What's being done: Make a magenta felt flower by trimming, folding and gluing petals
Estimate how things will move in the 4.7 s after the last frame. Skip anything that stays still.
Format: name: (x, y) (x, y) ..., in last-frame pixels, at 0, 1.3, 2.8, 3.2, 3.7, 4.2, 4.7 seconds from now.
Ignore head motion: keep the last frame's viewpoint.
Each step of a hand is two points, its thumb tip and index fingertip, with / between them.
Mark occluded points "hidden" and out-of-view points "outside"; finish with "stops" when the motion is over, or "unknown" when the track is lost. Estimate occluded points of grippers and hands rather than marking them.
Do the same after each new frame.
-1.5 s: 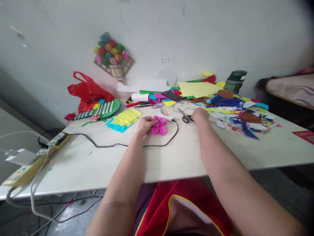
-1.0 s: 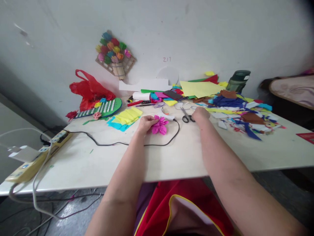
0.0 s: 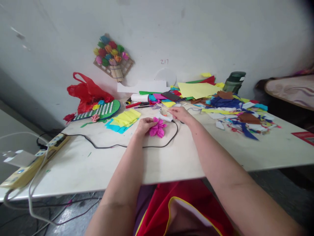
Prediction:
thin wooden stick: (165, 108) (155, 120) stops
right hand: (168, 111)/(169, 115) (161, 122)/(157, 121) (159, 122)/(154, 120) stops

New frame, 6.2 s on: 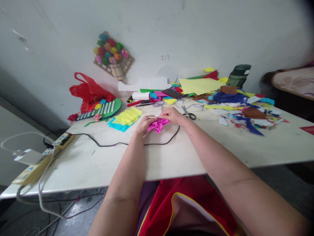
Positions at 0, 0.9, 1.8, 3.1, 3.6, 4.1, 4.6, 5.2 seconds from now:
magenta flower: (158, 125) (158, 124) (158, 125) (160, 126) (159, 125) (158, 121) (158, 118) (157, 117)
thin wooden stick: (152, 127) (151, 128) (151, 128) (156, 123) (154, 123) (159, 117) (159, 112) (157, 111)
left hand: (159, 119)/(156, 122) (157, 118)/(155, 121) (159, 118)/(156, 123) (161, 121)/(159, 122) (160, 117)/(155, 123) (150, 109)/(151, 108) (154, 110)/(150, 105) (156, 113)/(152, 106)
right hand: (158, 117)/(158, 120) (158, 118)/(159, 119) (160, 119)/(160, 120) (160, 119)/(162, 121) (160, 119)/(161, 120) (159, 116)/(160, 117) (161, 111)/(161, 112) (160, 111)/(160, 113)

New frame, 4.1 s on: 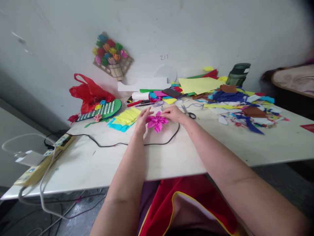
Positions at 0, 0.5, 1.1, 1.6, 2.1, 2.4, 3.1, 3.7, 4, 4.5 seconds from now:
magenta flower: (158, 121) (158, 117) (157, 117) (156, 117) (156, 119) (156, 120) (156, 121) (158, 124) (158, 126) (159, 128)
thin wooden stick: (159, 117) (158, 112) (157, 111) (157, 110) (158, 112) (158, 113) (159, 114) (161, 118) (168, 122) (170, 124)
left hand: (150, 109)/(151, 108) (153, 110)/(150, 105) (156, 113)/(151, 106) (155, 114)/(151, 106) (153, 114)/(153, 113) (154, 113)/(152, 115) (156, 114)/(151, 120) (158, 116)/(154, 121) (161, 119)/(157, 122) (162, 121)/(158, 122)
right hand: (159, 115)/(160, 117) (161, 111)/(161, 112) (160, 111)/(160, 112) (158, 112)/(158, 112) (158, 113)/(157, 114) (159, 114)/(158, 115) (158, 115)/(157, 116) (159, 115)/(160, 116) (161, 119)/(166, 122) (162, 121)/(164, 121)

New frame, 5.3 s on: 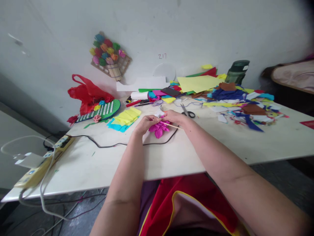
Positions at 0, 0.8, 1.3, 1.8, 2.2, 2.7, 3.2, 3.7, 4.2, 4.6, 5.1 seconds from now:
magenta flower: (159, 128) (156, 123) stops
thin wooden stick: (171, 125) (159, 117) (159, 115) (158, 114) (158, 114) (157, 114) (157, 114) (156, 114) (155, 114) stops
left hand: (162, 120)/(159, 123) (156, 116)/(153, 119) (156, 114)/(152, 119) (154, 113)/(150, 111) (152, 113)/(150, 112) (142, 109)/(147, 113) (142, 111)/(146, 112) (144, 113)/(145, 112) (149, 115)/(151, 111) (150, 117)/(152, 115) (150, 118)/(152, 117)
right hand: (160, 122)/(163, 121) (160, 115)/(158, 113) (159, 117)/(157, 118) (159, 116)/(157, 115) (159, 116)/(157, 115) (160, 116)/(156, 115) (160, 115)/(156, 113) (159, 114)/(156, 113) (159, 115)/(155, 114) stops

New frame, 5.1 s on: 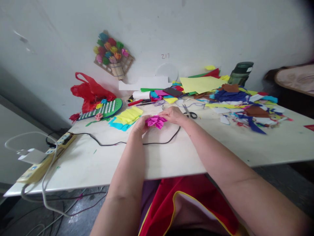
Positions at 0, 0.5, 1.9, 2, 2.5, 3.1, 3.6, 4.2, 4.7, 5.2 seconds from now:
magenta flower: (156, 121) (156, 122) (160, 123) (161, 123) (162, 122) (162, 121) (164, 122) (160, 122) (159, 122) (162, 121)
thin wooden stick: (157, 116) (150, 128) (160, 118) (161, 117) (162, 116) (162, 115) (163, 116) (161, 116) (160, 116) (164, 115)
left hand: (152, 118)/(153, 116) (152, 117)/(153, 117) (160, 120)/(158, 120) (160, 120)/(159, 120) (162, 118)/(160, 119) (161, 117)/(161, 117) (162, 117)/(161, 119) (160, 117)/(158, 119) (160, 117)/(157, 121) (161, 116)/(159, 119)
right hand: (161, 116)/(157, 116) (160, 117)/(156, 117) (162, 117)/(160, 118) (162, 117)/(161, 118) (163, 116)/(161, 116) (163, 115)/(162, 116) (164, 115)/(163, 116) (161, 115)/(161, 117) (160, 115)/(160, 118) (167, 112)/(163, 112)

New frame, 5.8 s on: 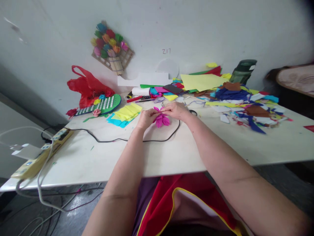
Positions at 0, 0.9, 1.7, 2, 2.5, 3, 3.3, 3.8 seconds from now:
thin wooden stick: (162, 112) (162, 112) (162, 113) (161, 113) (160, 113) (159, 112) (156, 113) (156, 111)
left hand: (160, 114)/(159, 115) (160, 115)/(159, 117) (159, 115)/(159, 116) (162, 115)/(159, 116) (155, 110)/(156, 113) (154, 110)/(156, 111) (152, 109)/(155, 112) (154, 113)/(155, 112)

